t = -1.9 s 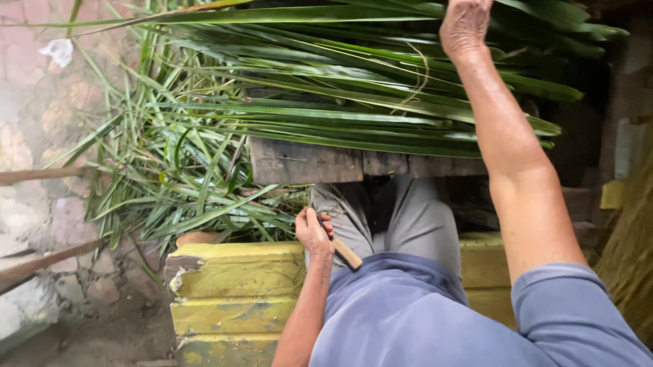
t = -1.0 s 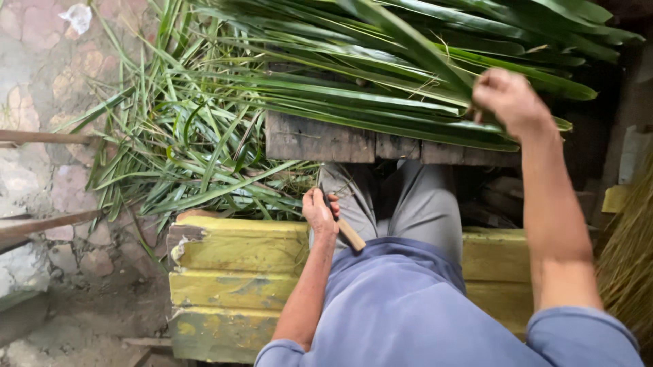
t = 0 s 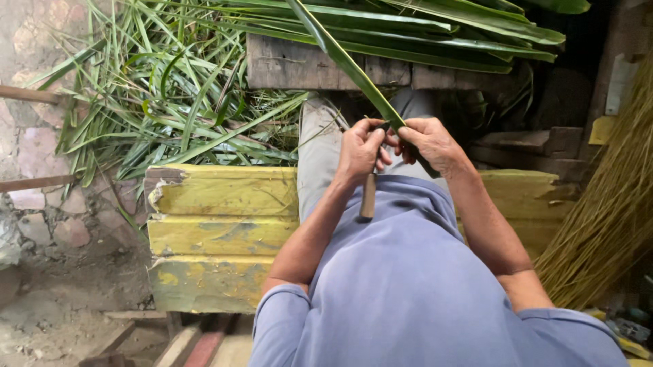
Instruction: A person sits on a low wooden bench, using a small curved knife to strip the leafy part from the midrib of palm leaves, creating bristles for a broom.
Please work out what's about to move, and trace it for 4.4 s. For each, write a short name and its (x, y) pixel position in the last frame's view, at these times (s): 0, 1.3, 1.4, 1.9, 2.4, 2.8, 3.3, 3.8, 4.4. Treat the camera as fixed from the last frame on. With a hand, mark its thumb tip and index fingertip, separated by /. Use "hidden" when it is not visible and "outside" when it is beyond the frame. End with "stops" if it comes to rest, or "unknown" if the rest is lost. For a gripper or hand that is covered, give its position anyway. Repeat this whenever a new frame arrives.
small curved knife with wooden handle: (371, 173) (375, 170) (375, 170) (373, 167) (371, 160) (355, 153) (299, 145) (347, 161) (187, 169)
palm leaf with thin midrib: (347, 65) (349, 54) (350, 53) (345, 51) (328, 52) (302, 67) (323, 114) (305, 110) (363, 94)
left hand: (382, 130)/(385, 123) (386, 127)/(391, 120) (386, 127)/(392, 120) (386, 123)/(385, 116) (386, 124)/(382, 121) (368, 113)/(362, 112) (286, 109)/(283, 109) (337, 124)/(332, 126) (158, 151)/(168, 155)
right hand: (397, 131)/(394, 142) (400, 129)/(391, 130) (400, 129)/(391, 130) (396, 131)/(394, 143) (403, 124)/(399, 127) (409, 145)/(397, 141) (482, 157)/(478, 153) (353, 132)/(347, 123) (451, 108)/(443, 103)

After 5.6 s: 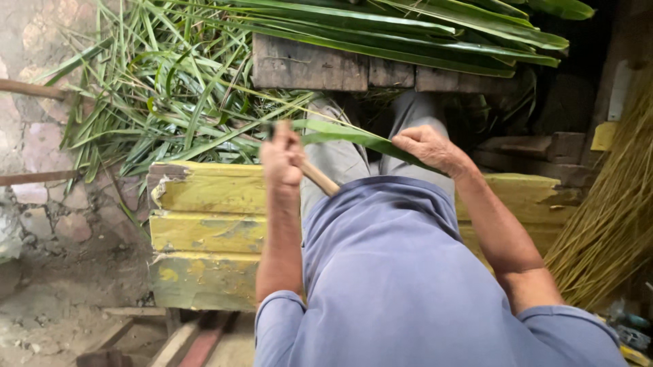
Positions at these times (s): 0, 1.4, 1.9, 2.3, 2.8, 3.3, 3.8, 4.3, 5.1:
small curved knife with wooden handle: (303, 165) (229, 132) (302, 167) (355, 185) (353, 188) (359, 185) (327, 161) (240, 133) (362, 187)
palm leaf with thin midrib: (316, 120) hidden (343, 51) (334, 61) (322, 71) (315, 69) (299, 76) (344, 109) (320, 74)
left hand: (282, 121)/(288, 134) (194, 98)/(197, 107) (304, 124)/(305, 118) (377, 148)/(385, 129) (376, 149)/(383, 133) (380, 145)/(382, 131) (335, 116)/(334, 99) (226, 96)/(222, 86) (382, 149)/(383, 135)
right hand: (393, 141)/(399, 152) (565, 80)/(541, 98) (420, 133)/(416, 125) (400, 139)/(396, 138) (395, 141)/(393, 140) (392, 143)/(392, 142) (404, 159)/(403, 157) (449, 166)/(445, 165) (394, 144)/(393, 145)

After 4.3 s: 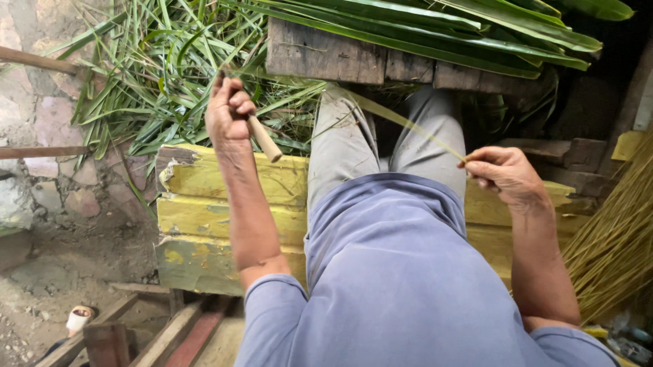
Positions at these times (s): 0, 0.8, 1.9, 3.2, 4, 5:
small curved knife with wooden handle: (250, 119) (371, 181) (284, 135) (358, 159) (333, 143) (346, 157)
palm leaf with thin midrib: (357, 100) (335, 62) (351, 115) (335, 71) (349, 98) (332, 77)
left hand: (237, 80)/(233, 70) (394, 143)/(397, 129) (281, 92)/(274, 79) (368, 116)/(368, 101) (331, 97)/(326, 89) (353, 110)/(352, 100)
right hand: (462, 165)/(458, 164) (407, 139)/(406, 140) (471, 172)/(464, 171) (430, 159)/(427, 152) (457, 190)/(452, 174) (428, 167)/(426, 164)

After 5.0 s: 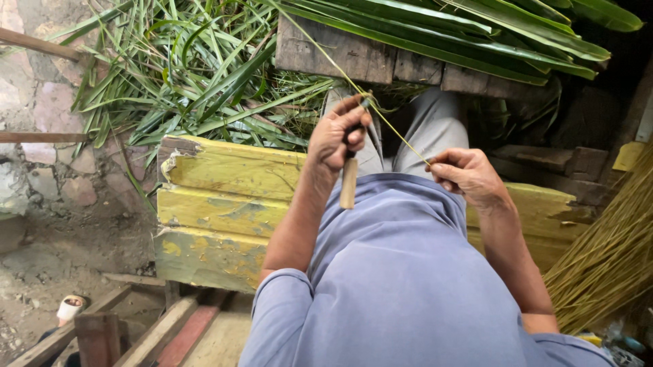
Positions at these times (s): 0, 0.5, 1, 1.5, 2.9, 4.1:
small curved knife with wooden handle: (352, 154) (304, 123) (380, 181) (359, 155) (375, 178) (267, 125)
palm leaf with thin midrib: (342, 73) (353, 106) (360, 70) (352, 83) (344, 77) (381, 91)
left hand: (361, 108)/(361, 97) (299, 79)/(297, 70) (406, 143)/(408, 129) (370, 112)/(370, 102) (392, 135)/(392, 124) (254, 89)/(251, 84)
right hand: (433, 169)/(430, 165) (472, 189)/(468, 188) (432, 151)/(429, 150) (439, 169)/(437, 164) (406, 135)/(407, 132) (465, 156)/(465, 157)

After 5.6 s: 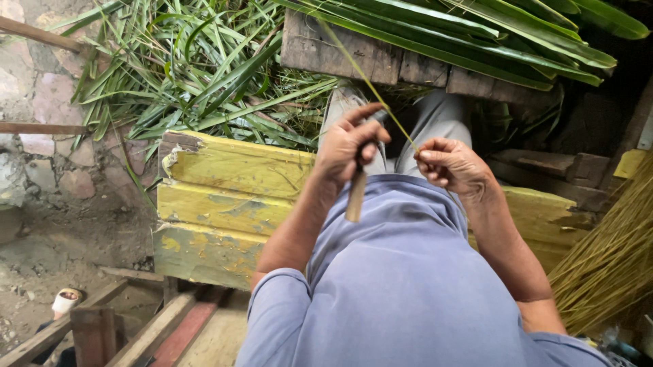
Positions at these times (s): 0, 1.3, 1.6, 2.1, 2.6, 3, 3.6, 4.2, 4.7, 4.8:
small curved knife with wooden handle: (361, 168) (301, 128) (362, 165) (368, 164) (342, 142) (366, 163) (353, 150) (266, 120) (370, 168) (366, 165)
palm leaf with thin midrib: (362, 75) (361, 109) (377, 78) (358, 74) (382, 113) (363, 82) (363, 93) (375, 93) (393, 122) (393, 123)
left hand: (381, 126)/(381, 107) (295, 80)/(295, 64) (381, 123)/(379, 104) (385, 119)/(387, 104) (346, 96)/(346, 82) (378, 116)/(378, 101) (359, 102)/(358, 86) (246, 78)/(243, 77) (380, 122)/(381, 110) (375, 120)/(377, 108)
right hand: (421, 153)/(422, 149) (482, 190)/(481, 187) (446, 161)/(449, 157) (433, 162)/(436, 157) (464, 199)/(459, 185) (422, 154)/(420, 150) (427, 164)/(424, 160) (450, 160)/(449, 156) (426, 147)/(423, 147) (429, 149)/(426, 148)

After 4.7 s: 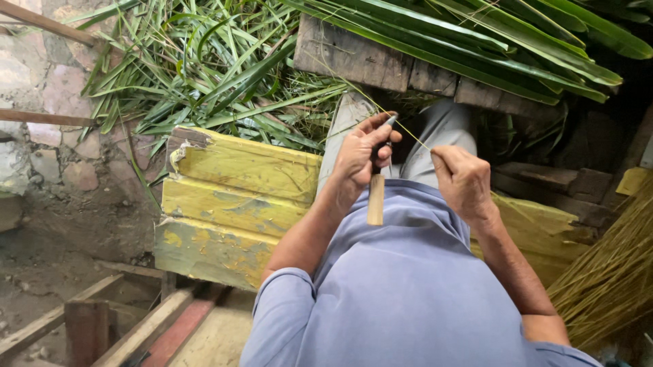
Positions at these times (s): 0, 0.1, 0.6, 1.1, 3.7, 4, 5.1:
small curved knife with wooden handle: (377, 171) (374, 168) (361, 158) (317, 136) (267, 137) (267, 139) (353, 179)
palm leaf with thin midrib: (403, 126) (402, 128) (421, 147) (428, 149) hidden (499, 105) (398, 146)
left hand: (390, 126)/(391, 115) (385, 124)/(387, 113) (365, 110)/(366, 100) (316, 94)/(309, 77) (245, 103)/(242, 92) (247, 105)/(242, 96) (364, 144)/(359, 125)
right hand: (434, 153)/(431, 153) (437, 155)/(434, 154) (447, 163)/(440, 161) (468, 169)/(462, 167) unknown

